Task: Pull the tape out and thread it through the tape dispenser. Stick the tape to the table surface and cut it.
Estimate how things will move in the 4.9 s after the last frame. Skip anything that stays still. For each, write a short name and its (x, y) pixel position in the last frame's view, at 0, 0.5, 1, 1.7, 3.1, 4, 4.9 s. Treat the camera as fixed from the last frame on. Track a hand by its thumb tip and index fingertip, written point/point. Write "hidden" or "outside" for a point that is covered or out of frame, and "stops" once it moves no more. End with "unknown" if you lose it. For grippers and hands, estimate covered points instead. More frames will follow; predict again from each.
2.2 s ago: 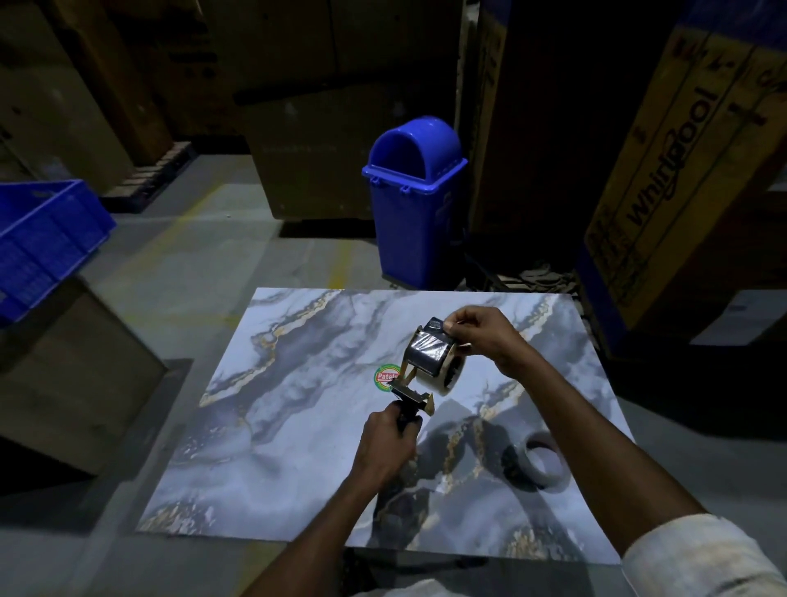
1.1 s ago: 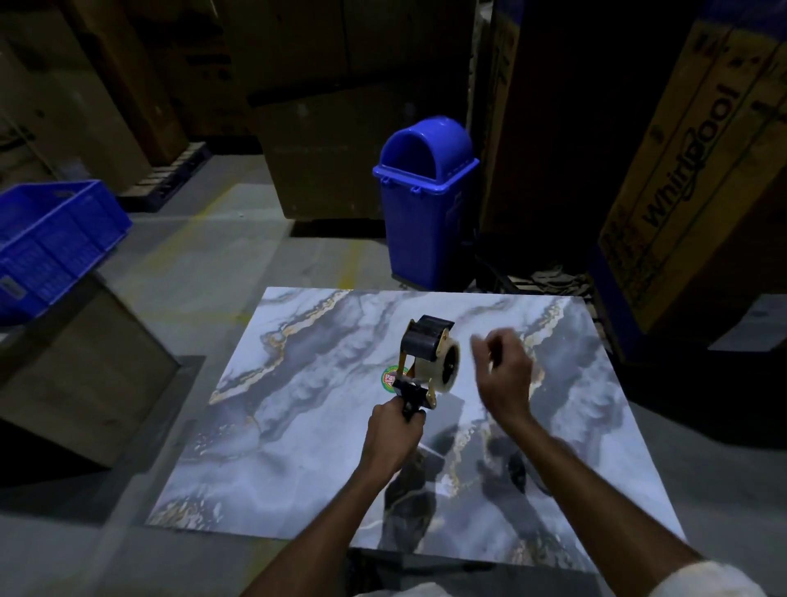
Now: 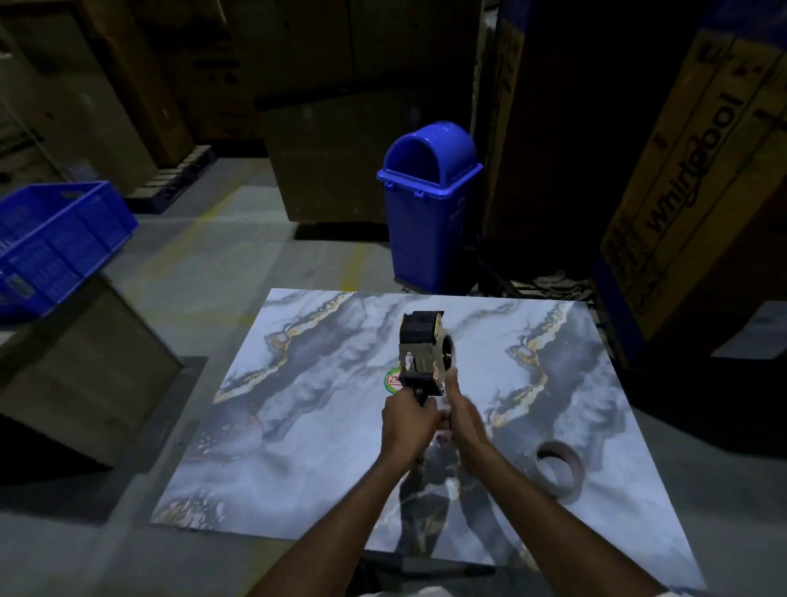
yellow and black tape dispenser with clear tape roll: (423, 358) (461, 379) (508, 408) (496, 408) (501, 565) outside outside
left hand: (428, 401)/(429, 410) (451, 417)/(456, 427) (436, 410)/(426, 439) (450, 348)/(443, 364) (450, 491)/(448, 500) (452, 535)/(443, 543) (449, 529)/(440, 535)
right hand: (450, 368)/(429, 405) (454, 418)/(422, 421) (479, 430)/(461, 431) (475, 453)/(471, 453) outside outside outside

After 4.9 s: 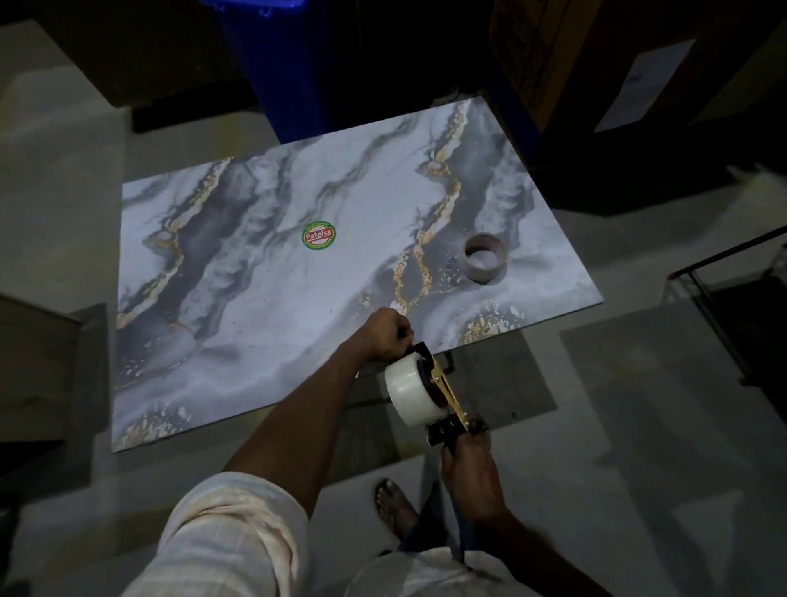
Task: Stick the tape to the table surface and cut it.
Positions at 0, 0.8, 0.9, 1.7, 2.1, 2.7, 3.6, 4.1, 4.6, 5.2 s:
yellow and black tape dispenser with clear tape roll: (432, 400) (425, 399) (425, 399) (466, 401) (450, 356) (414, 228) hidden hidden (334, 182) (324, 206)
left hand: (405, 339)/(399, 347) (401, 338)/(403, 346) (402, 339)/(404, 346) (411, 346)/(394, 343) (379, 322)/(373, 328) (300, 195)/(330, 205) (320, 125)/(322, 131) (303, 124)/(304, 117) (295, 136)/(294, 120) (288, 232)/(291, 230)
right hand: (449, 445)/(449, 443) (454, 446)/(441, 436) (456, 447)/(445, 436) (486, 455)/(496, 453) (473, 413)/(486, 414) (410, 270)/(410, 275) unknown

